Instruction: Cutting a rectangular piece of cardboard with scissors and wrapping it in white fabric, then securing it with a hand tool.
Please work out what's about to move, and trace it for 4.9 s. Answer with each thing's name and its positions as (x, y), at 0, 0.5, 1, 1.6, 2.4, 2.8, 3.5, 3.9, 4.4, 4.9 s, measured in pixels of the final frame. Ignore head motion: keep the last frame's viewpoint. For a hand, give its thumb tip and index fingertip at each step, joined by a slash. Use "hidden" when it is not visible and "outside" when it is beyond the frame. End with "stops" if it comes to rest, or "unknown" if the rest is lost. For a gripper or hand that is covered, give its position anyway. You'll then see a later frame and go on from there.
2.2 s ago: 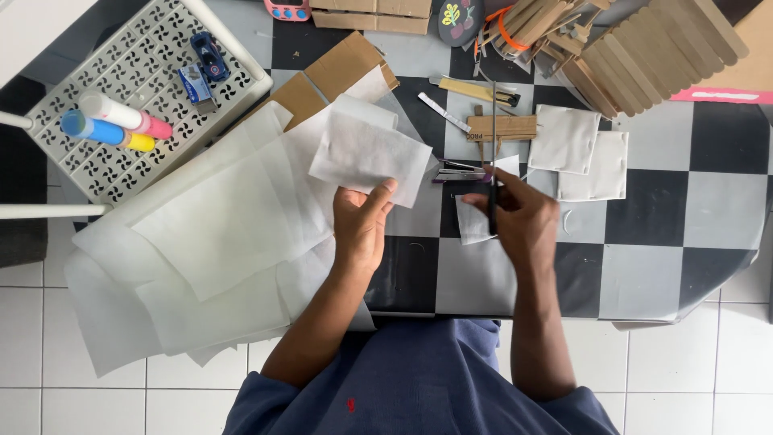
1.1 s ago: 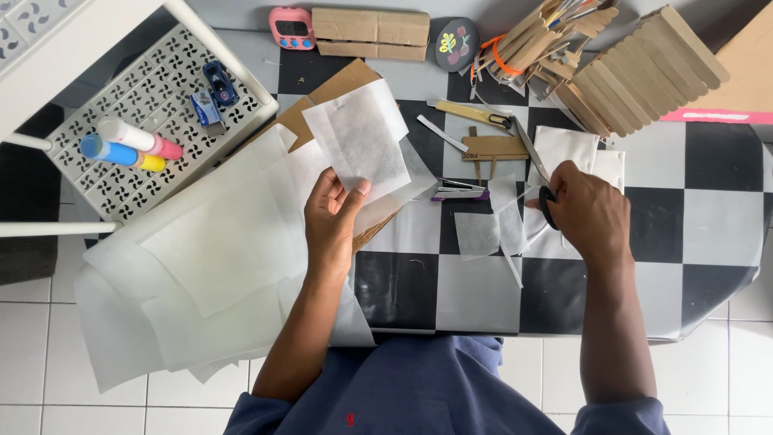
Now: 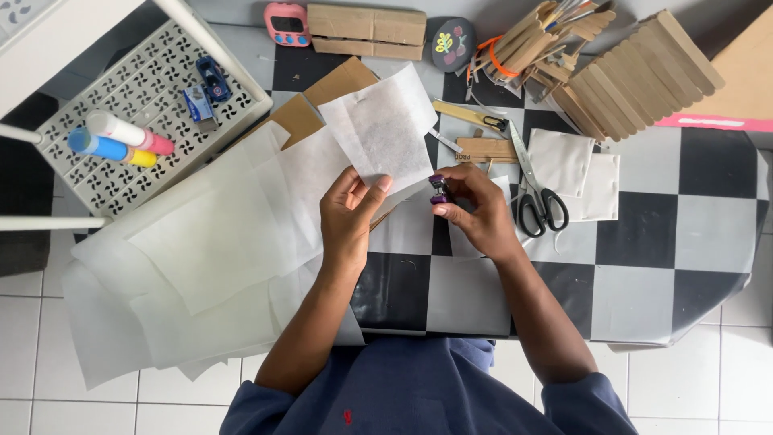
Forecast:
white fabric-wrapped cardboard piece: (380, 130) (413, 146) (421, 157) (417, 157) (418, 164) (416, 169) (371, 156) (406, 169) (425, 184) (423, 176)
left hand: (391, 179)/(384, 169) (426, 192)/(415, 178) (428, 198)/(415, 178) (422, 200)/(414, 178) (447, 221)/(433, 195) (432, 214)/(423, 198) (379, 182)/(370, 169) (407, 199)/(400, 186) (398, 214)/(391, 207) (402, 215)/(393, 204)
right hand: (433, 205)/(437, 175) (434, 208)/(436, 184) (435, 205)/(436, 188) (435, 207)/(437, 189) (436, 202)/(438, 192) (437, 201)/(441, 196) (420, 207)/(430, 183) (448, 197)/(445, 194) (452, 189)/(456, 191) (453, 192)/(458, 181)

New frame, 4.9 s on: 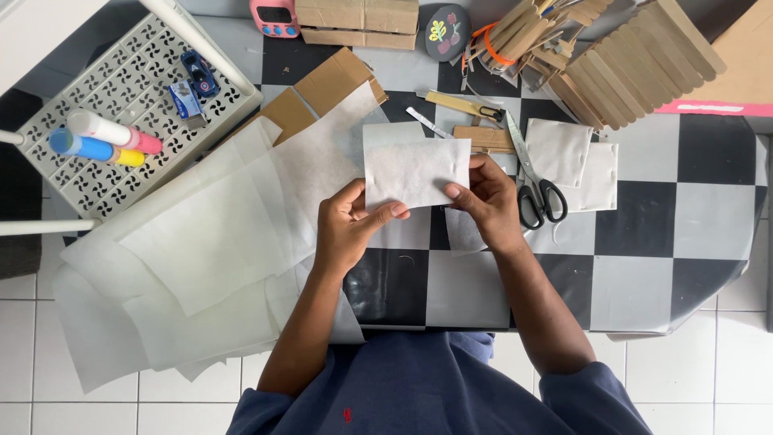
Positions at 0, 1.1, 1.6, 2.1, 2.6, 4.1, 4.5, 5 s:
white fabric-wrapped cardboard piece: (417, 169) (357, 156) (344, 154) (340, 153) (336, 155) (353, 168) (358, 170) (366, 175)
black-handled scissors: (533, 179) (525, 174) (531, 177) (525, 188) (439, 204) (410, 220) (413, 218) (419, 214)
left hand: (396, 210)/(386, 199) (396, 184)/(386, 169) (386, 189)/(373, 172) (375, 181)/(364, 166) (376, 181)/(361, 160) (393, 192)/(388, 178) (398, 198)/(390, 184) (410, 203)/(400, 189)
right hand: (447, 186)/(452, 174) (518, 200)/(531, 186) (536, 209)/(552, 185) (517, 225)/(515, 183) (423, 258)/(427, 202) (393, 266)/(402, 206) (396, 264)/(405, 207) (397, 259)/(412, 205)

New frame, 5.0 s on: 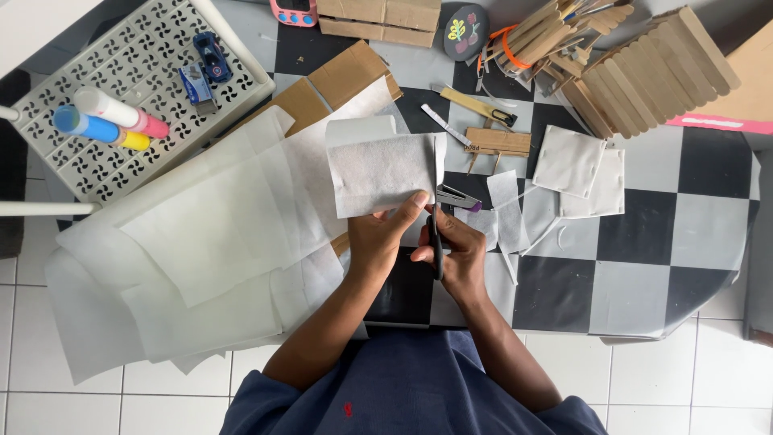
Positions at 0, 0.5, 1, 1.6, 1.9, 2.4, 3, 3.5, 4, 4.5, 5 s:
white fabric-wrapped cardboard piece: (383, 170) (395, 175) (394, 173) (415, 165) (410, 156) (371, 118) (364, 123) (378, 137) (396, 146) (407, 158) (414, 167)
black-handled scissors: (436, 211) (447, 205) (485, 189) (492, 182) (485, 181) (433, 206) (429, 208) (433, 200) (439, 195) (447, 191) (455, 185)
left hand: (426, 201)/(416, 185) (436, 204)/(425, 188) (431, 216)/(413, 186) (420, 204)/(417, 202) (434, 191)/(421, 181) (404, 167)/(390, 147) (394, 165)/(381, 146) (407, 183)/(395, 167) (420, 185)/(407, 169) (432, 192)/(417, 182) (436, 202)/(422, 191)
right hand: (410, 257)/(426, 203) (419, 250)/(436, 201) (449, 231)/(462, 187) (449, 200)/(461, 177) (438, 206)/(454, 179) (409, 250)/(417, 200) (409, 251)/(410, 203) (410, 241)/(416, 198) (413, 236)/(421, 200) (420, 229)/(432, 201) (425, 221)/(442, 191)

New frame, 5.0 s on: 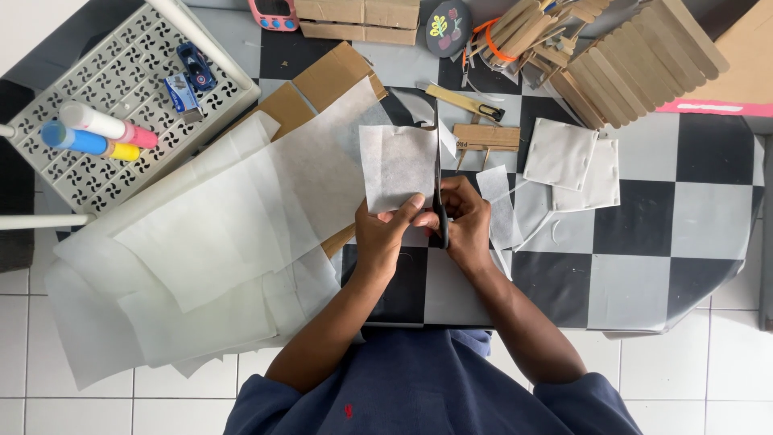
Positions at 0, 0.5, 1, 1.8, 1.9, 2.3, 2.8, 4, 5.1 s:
white fabric-wrapped cardboard piece: (399, 167) (356, 157) (359, 156) (376, 144) (380, 137) (396, 142) (422, 157) stops
black-handled scissors: (438, 184) (452, 168) (528, 191) (524, 197) stops
left hand: (422, 201)/(408, 191) (383, 193)/(369, 179) (353, 197)/(327, 168) (354, 170)/(348, 151) (367, 169)/(353, 147) (388, 175)/(377, 161) (415, 187)/(402, 171) stops
right hand: (412, 220)/(430, 189) (429, 201)/(452, 168) (510, 208)/(544, 205) (429, 206)/(442, 175) (422, 198)/(432, 176) (422, 203)/(426, 179) (426, 203)/(429, 186) stops

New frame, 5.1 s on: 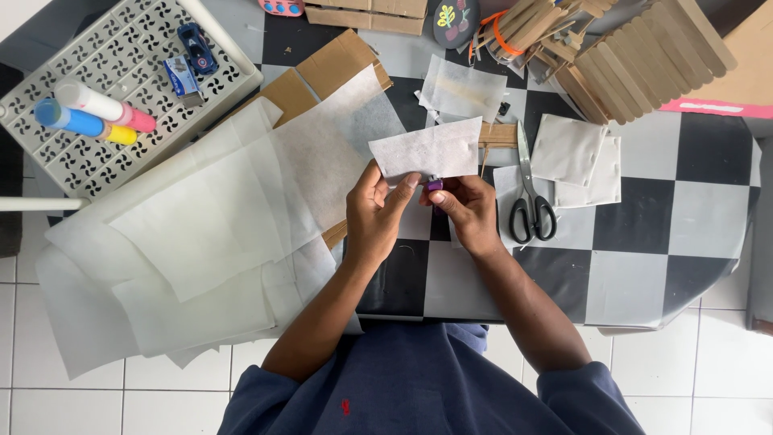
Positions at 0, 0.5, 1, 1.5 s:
white fabric-wrapped cardboard piece: (426, 151) (426, 150) (429, 159) (381, 146)
small purple stapler: (434, 184) (436, 184) (436, 183) (450, 161)
left hand: (420, 175)/(412, 160) (421, 175)/(413, 156) (423, 179)/(414, 158) (369, 169)/(335, 131)
right hand: (430, 192)/(430, 179) (431, 191)/(431, 171) (433, 189)/(432, 174) (448, 170)/(447, 156)

